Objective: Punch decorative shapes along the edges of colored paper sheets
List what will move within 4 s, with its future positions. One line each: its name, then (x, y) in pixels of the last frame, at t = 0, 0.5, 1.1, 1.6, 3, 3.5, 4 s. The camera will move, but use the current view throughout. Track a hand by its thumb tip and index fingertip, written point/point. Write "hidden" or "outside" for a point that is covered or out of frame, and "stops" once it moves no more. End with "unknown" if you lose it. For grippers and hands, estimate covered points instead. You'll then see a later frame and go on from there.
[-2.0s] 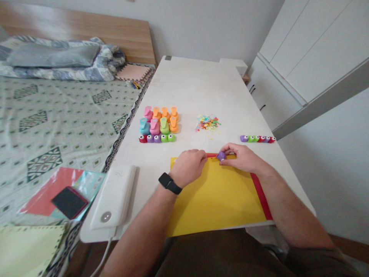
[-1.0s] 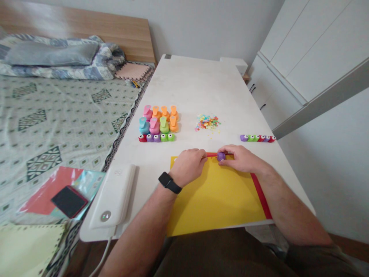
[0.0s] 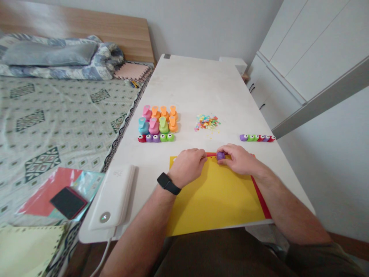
small purple craft punch: (221, 155) (220, 157) (220, 157) (221, 155) (220, 151) (225, 138) (205, 139)
left hand: (206, 158)/(204, 162) (225, 167)/(218, 156) (224, 166)/(218, 157) (214, 163)/(212, 156) (211, 167)/(213, 170) (210, 164)/(211, 167) (208, 163)/(209, 163)
right hand: (219, 161)/(217, 157) (219, 162)/(217, 158) (220, 163)/(218, 159) (219, 160)/(218, 156) (219, 151)/(217, 155) (227, 137)/(223, 139) (204, 143)/(205, 136)

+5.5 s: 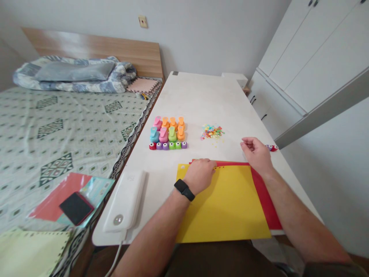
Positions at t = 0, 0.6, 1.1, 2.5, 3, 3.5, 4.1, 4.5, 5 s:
right hand: (242, 144)/(242, 141) (254, 144)/(256, 139) (265, 142)/(266, 138) (263, 144)/(267, 137) (262, 143)/(267, 137) (262, 144)/(265, 138) (250, 147)/(251, 143) (249, 147)/(249, 145) (243, 151)/(243, 146)

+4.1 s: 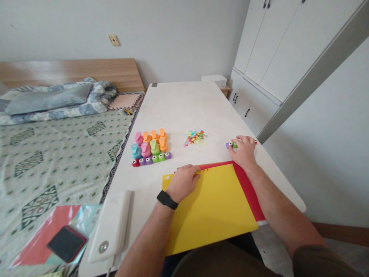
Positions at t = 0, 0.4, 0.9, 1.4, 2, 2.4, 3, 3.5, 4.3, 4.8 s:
small purple craft punch: (229, 145) (228, 145) (219, 147) (212, 162) (212, 167) stops
right hand: (230, 146)/(231, 142) (229, 146)/(230, 144) (221, 152)/(221, 147) (215, 167)/(212, 159) (214, 172)/(207, 165) (212, 174)/(207, 167) (212, 175)/(208, 169) stops

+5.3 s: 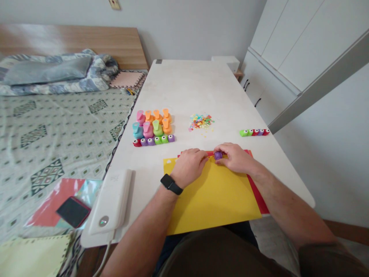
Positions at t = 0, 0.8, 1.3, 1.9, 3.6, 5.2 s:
small purple craft punch: (219, 155) (222, 143) (224, 139) (210, 126) (134, 155) (136, 150)
right hand: (217, 162)/(214, 155) (221, 147)/(219, 140) (228, 136)/(221, 138) (206, 123)/(208, 127) (131, 159)/(136, 150) (179, 136)/(182, 127)

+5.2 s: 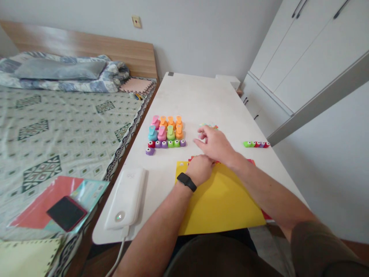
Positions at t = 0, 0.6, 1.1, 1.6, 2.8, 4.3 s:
small green craft punch: (247, 144) (248, 144) (233, 153) (231, 157) stops
right hand: (196, 140)/(198, 133) (248, 145)/(248, 143) (234, 156)/(230, 147) (233, 161)/(227, 153) (230, 164)/(226, 156) (229, 163)/(227, 153)

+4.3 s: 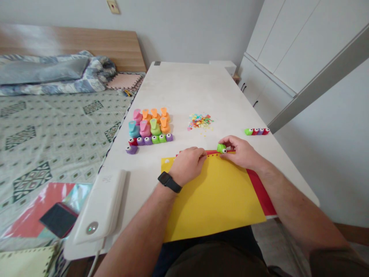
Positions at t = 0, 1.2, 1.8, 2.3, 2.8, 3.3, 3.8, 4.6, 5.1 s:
right hand: (222, 155)/(220, 145) (222, 156)/(219, 146) (223, 155)/(220, 147) (224, 157)/(218, 149) (223, 155)/(219, 146) (223, 155)/(219, 146) (222, 158)/(218, 149) (222, 159)/(216, 150) (223, 159)/(218, 152)

